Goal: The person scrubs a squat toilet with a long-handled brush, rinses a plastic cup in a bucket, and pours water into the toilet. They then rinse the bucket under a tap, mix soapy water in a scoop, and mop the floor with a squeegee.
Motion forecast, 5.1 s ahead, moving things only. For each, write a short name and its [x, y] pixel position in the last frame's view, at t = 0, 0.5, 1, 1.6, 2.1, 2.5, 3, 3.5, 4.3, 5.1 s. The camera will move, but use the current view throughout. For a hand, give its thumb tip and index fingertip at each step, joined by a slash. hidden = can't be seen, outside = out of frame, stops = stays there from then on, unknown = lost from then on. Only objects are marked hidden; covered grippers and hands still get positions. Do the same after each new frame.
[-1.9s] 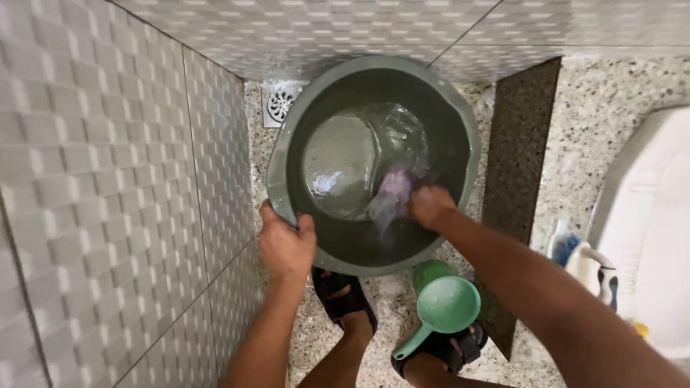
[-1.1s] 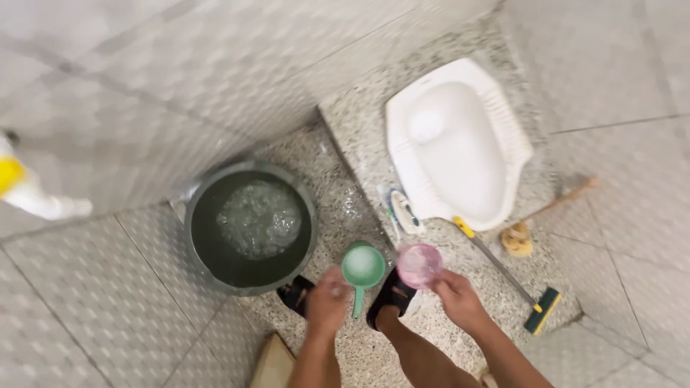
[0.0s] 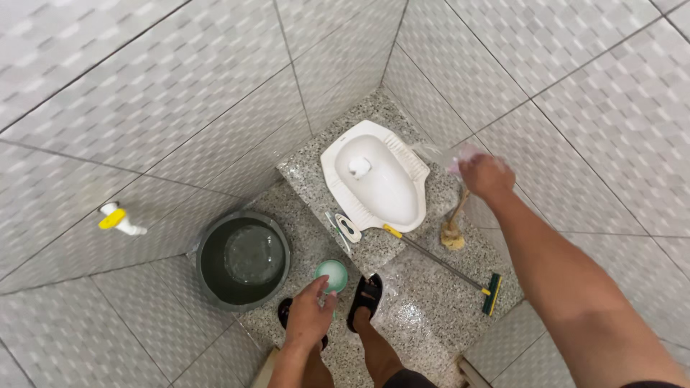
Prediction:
pink translucent plastic cup: [465, 161] [438, 120] [437, 197] [311, 284] [291, 294] [271, 273] [295, 290] [340, 209] [337, 173] [328, 174]
left hand: [332, 295]/[326, 276] [325, 288]/[314, 272] [321, 289]/[311, 271] [317, 313]/[303, 289] [273, 335]/[267, 323] [259, 341]/[255, 333] [288, 311]/[278, 292] [297, 289]/[295, 283] [298, 290]/[295, 286] [310, 277]/[310, 274]
right hand: [463, 162]/[471, 170] [425, 146]/[435, 150] [446, 210]/[437, 219] [333, 294]/[340, 294] [300, 299]/[308, 298] [281, 280]/[289, 281] [315, 290]/[313, 294] [348, 228]/[346, 226] [346, 178]/[348, 181] [362, 268]/[360, 270]

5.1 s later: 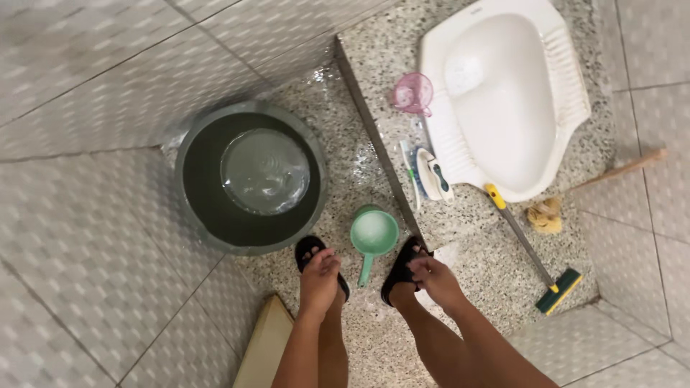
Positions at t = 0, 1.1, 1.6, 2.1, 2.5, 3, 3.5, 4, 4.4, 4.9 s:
large gray-green plastic basin: [251, 178] [269, 191] [282, 233] [298, 292] [502, 377] hidden outside hidden hidden hidden
left hand: [335, 263]/[334, 253] [252, 255]/[250, 250] [259, 310]/[247, 302] [202, 371]/[197, 348] [307, 349]/[312, 323] outside outside outside outside outside
right hand: [416, 266]/[411, 265] [374, 229]/[369, 233] [316, 209]/[302, 190] [490, 228]/[492, 186] outside unknown

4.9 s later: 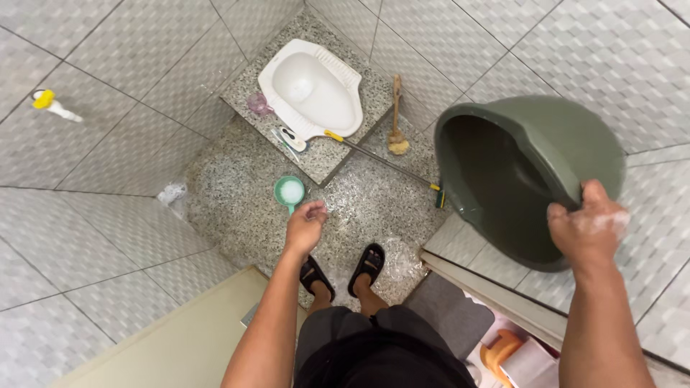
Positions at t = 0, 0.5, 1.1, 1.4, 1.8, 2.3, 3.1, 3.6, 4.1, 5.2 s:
large gray-green plastic basin: [528, 181] [415, 161] [368, 155] [318, 141] [249, 149] [193, 167] [210, 142] [204, 146] [195, 134] [151, 143]
left hand: [325, 212]/[323, 204] [314, 212]/[307, 199] [271, 198]/[265, 174] [226, 199]/[222, 177] [173, 219]/[165, 199] [158, 247]/[145, 240] [187, 243]/[180, 238] [181, 243]/[175, 239] [169, 238]/[163, 235] [135, 251]/[116, 245]
right hand: [555, 202]/[578, 201] [500, 180]/[515, 152] [324, 124]/[335, 87] [296, 172]/[286, 146] [265, 148]/[265, 117] [274, 187]/[274, 170] [178, 185]/[162, 159] [177, 167]/[155, 138] [166, 188]/[145, 163] [201, 178]/[200, 152]

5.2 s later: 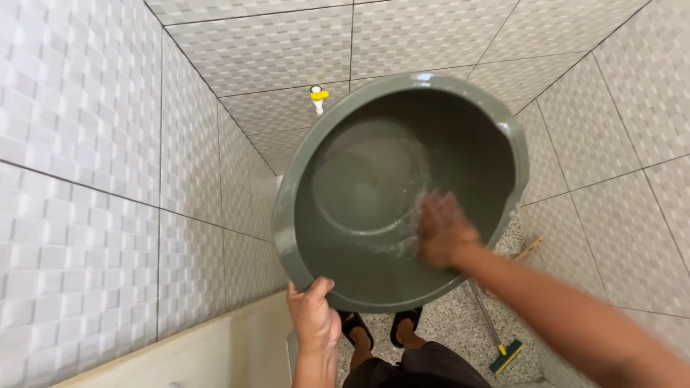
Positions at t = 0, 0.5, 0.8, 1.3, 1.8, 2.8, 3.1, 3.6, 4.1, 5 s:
large gray-green plastic basin: [400, 192] [386, 211] [409, 220] [511, 220] [407, 223] [460, 219] [450, 223] [426, 223] [426, 230] [418, 203]
left hand: [330, 279]/[313, 262] [314, 275]/[302, 257] [336, 271]/[323, 252] [385, 297]/[378, 279] [328, 290]/[314, 274] [366, 256]/[360, 240] [365, 254]/[360, 239] [354, 251]/[347, 234] [352, 255]/[346, 237] [344, 260]/[337, 243]
right hand: [411, 239]/[412, 210] [424, 232]/[417, 206] [340, 281]/[347, 267] [405, 147]/[431, 130] [453, 197]/[432, 167] [363, 233]/[353, 187] [358, 227]/[333, 196] [349, 221]/[330, 186] [361, 203]/[344, 175] [414, 234]/[420, 205]

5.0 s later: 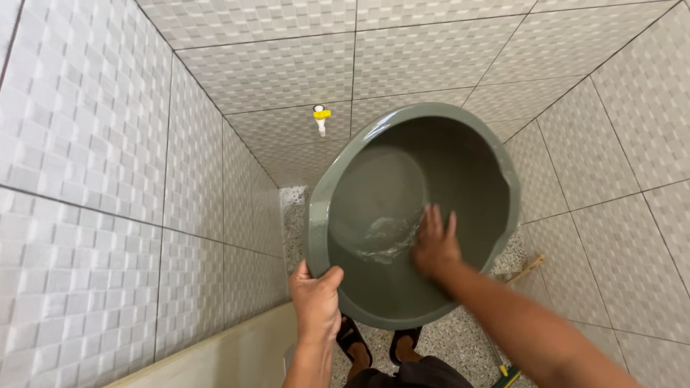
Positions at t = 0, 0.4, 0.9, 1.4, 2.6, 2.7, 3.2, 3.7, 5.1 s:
large gray-green plastic basin: [413, 216] [431, 219] [452, 243] [432, 239] [471, 266] [470, 263] [452, 256] [439, 263] [370, 235]
left hand: [338, 270]/[331, 252] [343, 281]/[335, 262] [358, 285]/[352, 265] [363, 287]/[358, 272] [359, 315]/[353, 300] [366, 316]/[359, 302] [367, 302]/[358, 289] [350, 315]/[341, 301] [305, 266]/[299, 264]
right hand: [412, 247]/[419, 218] [396, 258]/[394, 246] [372, 271]/[362, 239] [398, 291]/[408, 278] [406, 307]/[371, 289] [410, 292]/[381, 274] [441, 264]/[451, 231] [407, 229]/[400, 197] [431, 261]/[438, 246]

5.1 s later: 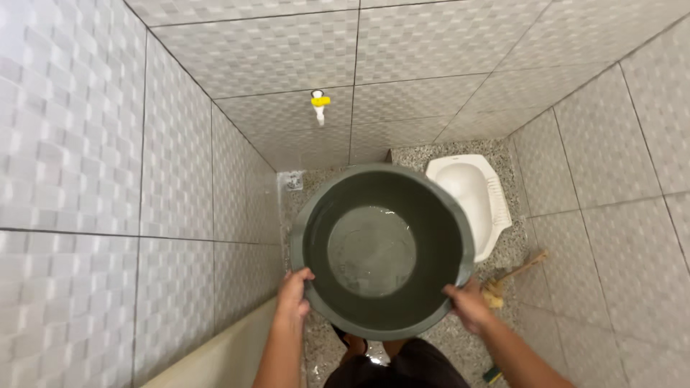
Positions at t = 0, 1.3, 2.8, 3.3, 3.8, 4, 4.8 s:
large gray-green plastic basin: [382, 252] [332, 210] [320, 203] [324, 192] [320, 180] [324, 190] [310, 196]
white tap with yellow handle: [320, 101] [320, 101] [320, 101] [310, 119] [322, 122] stops
left hand: [309, 278]/[302, 273] [308, 256]/[308, 251] [318, 230]/[315, 220] [319, 203]/[315, 192] [338, 199]/[334, 195] [342, 217]/[341, 212] [301, 231]/[304, 217]
right hand: [446, 291]/[453, 273] [359, 224]/[364, 218] [333, 142]/[332, 131] [306, 125]/[309, 118] [325, 164]/[333, 145] [315, 165]/[315, 152] [300, 164]/[295, 157]

